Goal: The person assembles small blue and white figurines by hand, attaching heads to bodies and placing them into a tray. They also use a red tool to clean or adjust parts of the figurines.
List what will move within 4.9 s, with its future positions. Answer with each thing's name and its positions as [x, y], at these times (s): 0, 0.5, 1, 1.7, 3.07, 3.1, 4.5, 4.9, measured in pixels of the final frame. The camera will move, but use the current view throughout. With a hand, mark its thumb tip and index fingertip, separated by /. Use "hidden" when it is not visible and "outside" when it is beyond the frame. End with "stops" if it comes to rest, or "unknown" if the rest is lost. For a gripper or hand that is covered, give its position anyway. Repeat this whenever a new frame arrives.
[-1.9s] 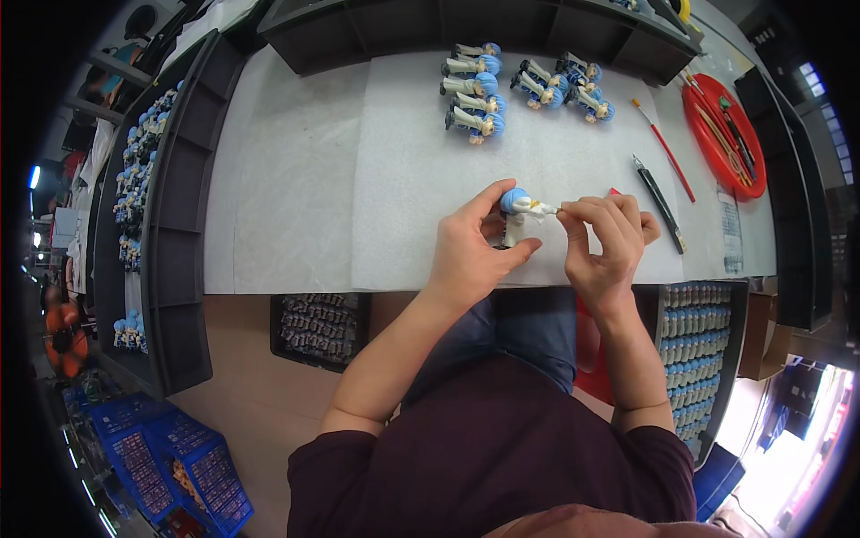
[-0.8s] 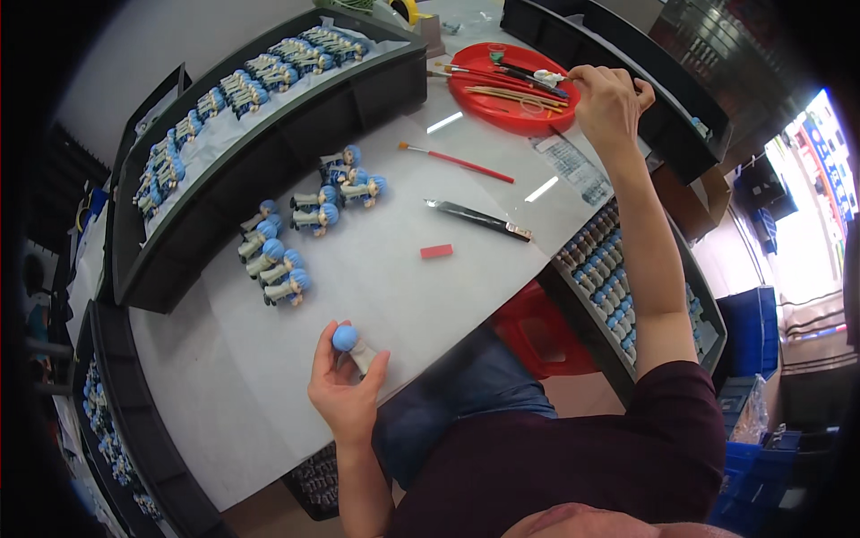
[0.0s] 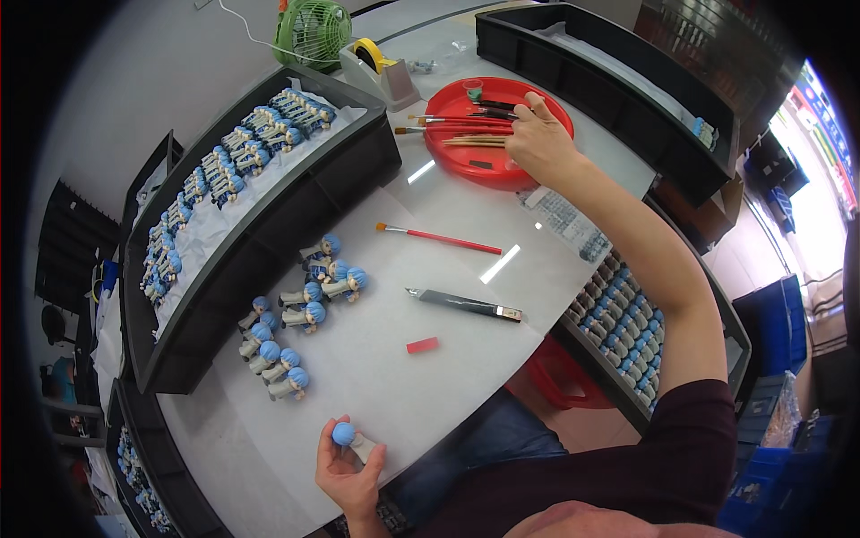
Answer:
blue-haired figurine: [353, 441] [367, 423] [362, 424] [364, 426] [363, 425] [363, 425] [353, 439] [350, 440]
small white cloth swab tool: [485, 185] [435, 252] [329, 463] [330, 454] [333, 465] [329, 459] [449, 144] [420, 128]
left hand: [382, 448]/[333, 419] [391, 433]/[342, 402] [392, 433]/[343, 402] [392, 435]/[345, 403] [391, 434]/[345, 402] [391, 434]/[345, 403] [371, 437]/[342, 421] [367, 439]/[337, 419]
right hand: [522, 148]/[528, 152] [479, 219]/[481, 210] [379, 403]/[379, 405] [379, 399]/[381, 402] [382, 398]/[382, 404] [378, 393]/[378, 399] [470, 156]/[465, 145] [461, 130]/[454, 122]

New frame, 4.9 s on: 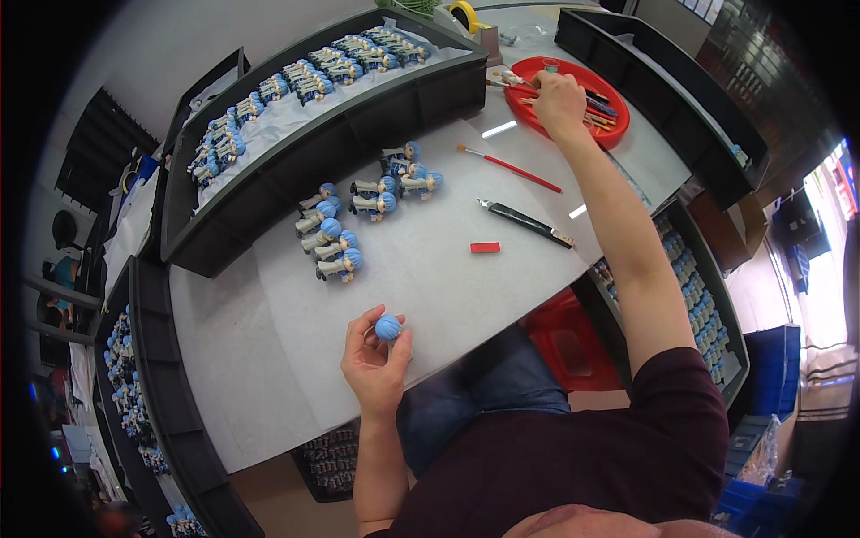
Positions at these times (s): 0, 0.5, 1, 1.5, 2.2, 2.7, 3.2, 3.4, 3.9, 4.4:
blue-haired figurine: [390, 332] [390, 324] [380, 324] [385, 315] [390, 314] [391, 315] [393, 318] [394, 316] [394, 315] [388, 326]
small white cloth swab tool: [512, 79] [511, 80] [474, 105] stops
left hand: [408, 334]/[382, 308] [404, 333]/[373, 303] [374, 329]/[344, 296] [374, 323]/[346, 294] [382, 324]/[351, 295] [381, 323]/[365, 298] [372, 322]/[368, 297] [370, 322]/[367, 296] [367, 319]/[373, 296] [367, 327]/[365, 299]
right hand: [540, 93]/[536, 86] [536, 92]/[531, 82] [419, 323]/[401, 292] [406, 340]/[396, 302] [414, 333]/[401, 297] [414, 336]/[397, 304] [415, 337]/[397, 302] [415, 336]/[400, 296] [414, 341]/[405, 297] [424, 334]/[406, 307]

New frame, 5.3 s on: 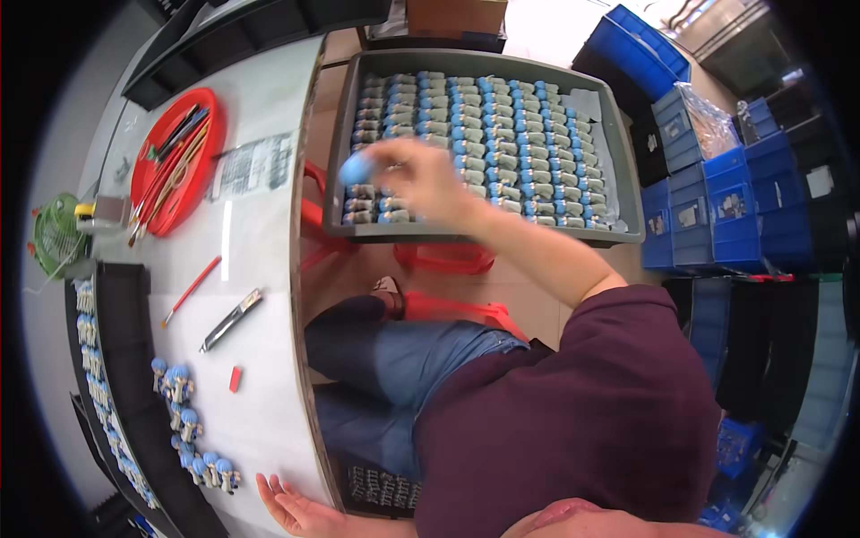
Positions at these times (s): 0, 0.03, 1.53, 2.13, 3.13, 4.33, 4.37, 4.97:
blue-haired figurine: [371, 171] [404, 138] [592, 180] [595, 198] [582, 124] hidden hidden hidden
blue-haired figurine: [226, 475] [226, 475] [226, 475] [226, 475] [226, 475] [223, 476] [225, 473] [257, 481]
left hand: [272, 496]/[255, 479] [272, 496]/[256, 480] [261, 493]/[250, 481] [265, 492]/[253, 480] [269, 494]/[256, 482] [276, 472]/[259, 467] [275, 473]/[259, 469] [260, 506]/[246, 490]
right hand: [370, 199]/[359, 178] [409, 156]/[401, 136] [598, 179]/[595, 176] [602, 201]/[597, 203] [588, 132]/[583, 120] [233, 462]/[218, 478] [231, 465]/[218, 480] [262, 486]/[258, 470]

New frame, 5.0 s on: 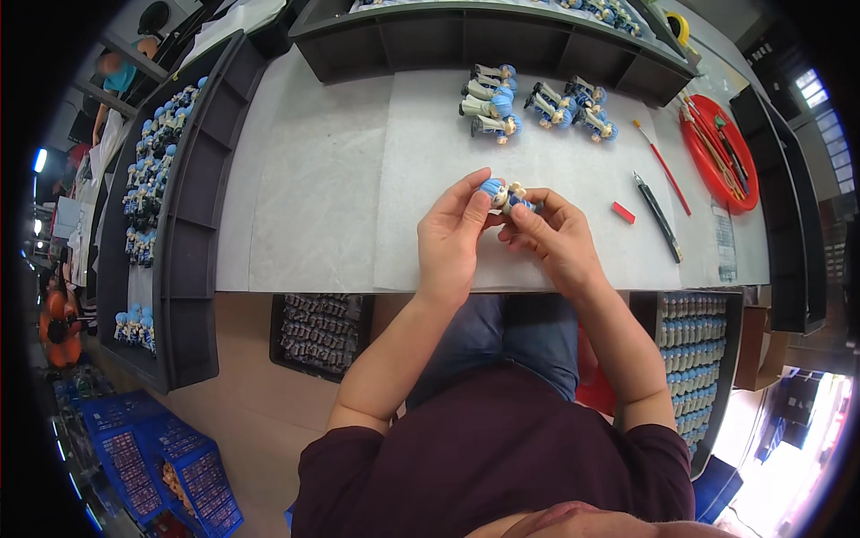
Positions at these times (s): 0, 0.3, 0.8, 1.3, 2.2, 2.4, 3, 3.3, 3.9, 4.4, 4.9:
blue-haired figurine: [508, 196] [503, 208] [511, 213] [507, 213] [500, 213] [518, 207] [508, 207] [505, 218] [705, 456] [686, 459] hidden
left hand: [481, 193]/[488, 171] [476, 188]/[489, 177] [487, 199]/[496, 183] [481, 202]/[485, 176] [468, 198]/[475, 168] [481, 197]/[491, 180] [485, 211]/[487, 179] [452, 203]/[461, 198] [458, 184]/[462, 191] [431, 170]/[431, 164] [485, 195]/[485, 188]
right hand: [515, 210]/[509, 197] [504, 237]/[501, 207] [508, 240]/[514, 201] [512, 235]/[529, 194] [510, 238]/[530, 192] [520, 235]/[542, 199] [525, 237]/[539, 204] [523, 244]/[548, 221] [703, 459]/[705, 464] [687, 460]/[692, 461] [706, 458]/[709, 467]

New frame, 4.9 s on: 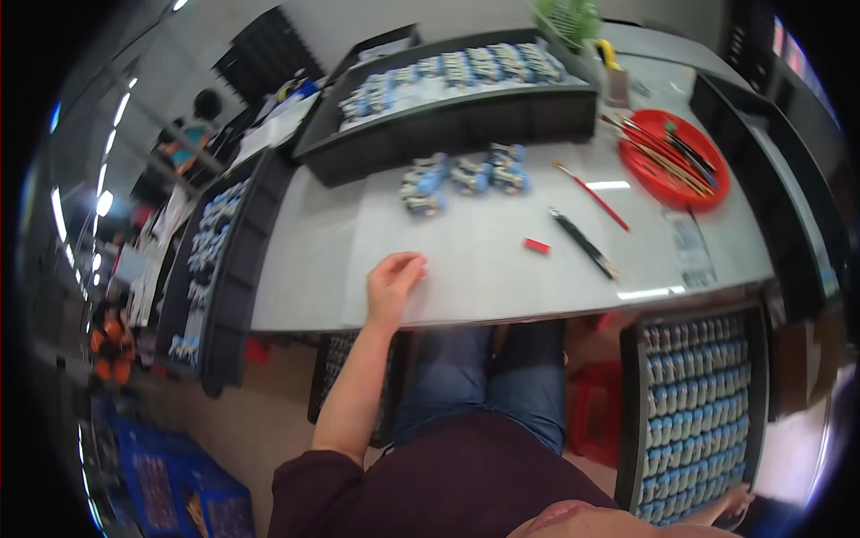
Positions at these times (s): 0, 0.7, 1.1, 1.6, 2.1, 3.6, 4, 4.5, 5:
bunch of blue-haired figurines: [425, 184] [425, 184] [423, 183] [442, 196] [413, 202] stops
left hand: [418, 262]/[420, 257] [403, 272]/[401, 251] [430, 220]/[426, 158] [451, 195]/[444, 170] [396, 260]/[387, 224] [251, 519]/[306, 499] [330, 521]/[374, 461] [348, 497]/[384, 428] [362, 478]/[395, 401]
right hand: [751, 486]/[756, 495] [502, 287]/[472, 276] [470, 158]/[489, 132] [471, 156]/[488, 142] [444, 227]/[432, 179] [500, 254]/[511, 212] [491, 258]/[499, 214] [486, 260]/[495, 214] [484, 262]/[495, 216]

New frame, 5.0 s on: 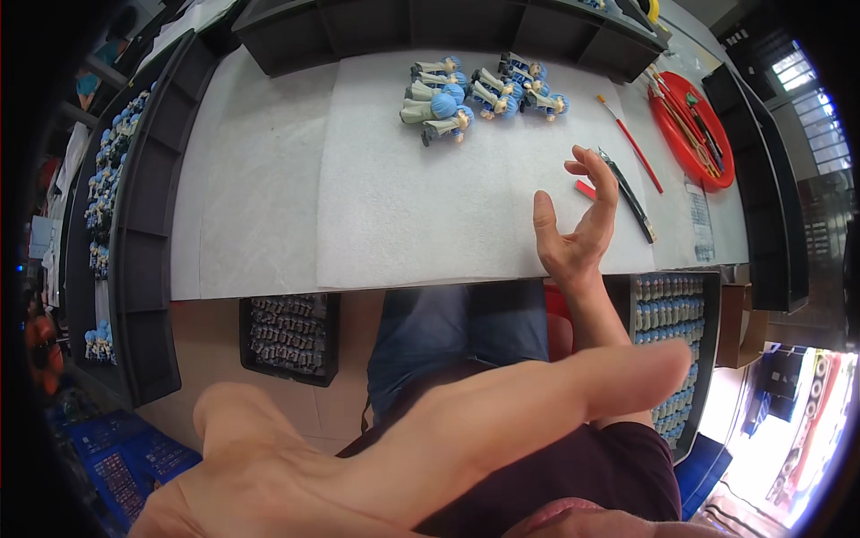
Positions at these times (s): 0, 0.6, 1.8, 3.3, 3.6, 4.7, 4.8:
left hand: [484, 523]/[565, 441] [608, 449]/[649, 297] [650, 397]/[686, 208] [639, 397]/[689, 202] [636, 383]/[682, 189] [637, 370]/[691, 155] [639, 361]/[688, 152]

